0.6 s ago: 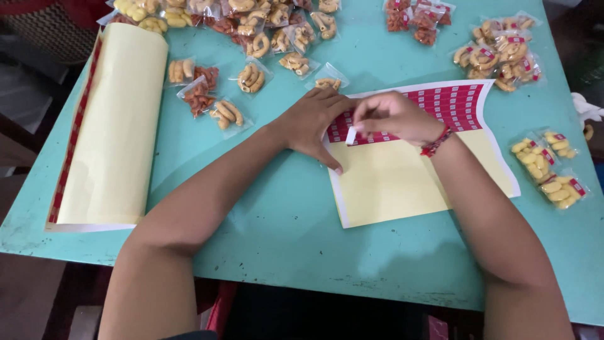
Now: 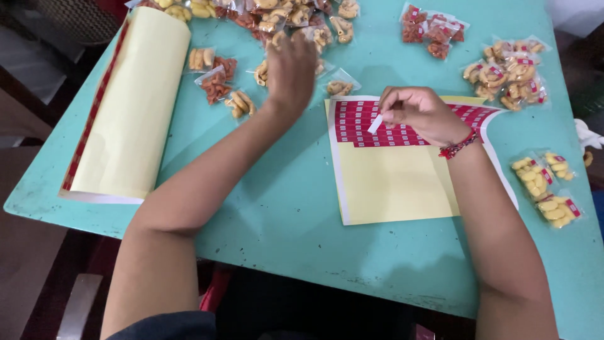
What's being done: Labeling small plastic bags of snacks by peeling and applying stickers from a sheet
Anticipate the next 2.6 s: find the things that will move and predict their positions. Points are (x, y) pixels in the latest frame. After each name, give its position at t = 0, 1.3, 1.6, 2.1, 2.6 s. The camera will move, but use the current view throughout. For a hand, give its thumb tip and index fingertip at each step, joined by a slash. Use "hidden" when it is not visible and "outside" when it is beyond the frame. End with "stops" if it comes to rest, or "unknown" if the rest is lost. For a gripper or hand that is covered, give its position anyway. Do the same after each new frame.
small white-backed sticker: (376, 124) (386, 119) (407, 131) (417, 164) (404, 177)
small clear bag of red-orange snacks: (225, 67) hidden (361, 59) (382, 121) (397, 144)
left hand: (297, 68)/(296, 46) (282, 40)/(262, 15) (361, 69)/(352, 45) (386, 115)/(385, 111) (397, 144)/(388, 128)
right hand: (383, 117)/(383, 117) (394, 111)/(393, 112) (417, 123)/(416, 124) (429, 163)/(429, 161) (415, 174)/(415, 175)

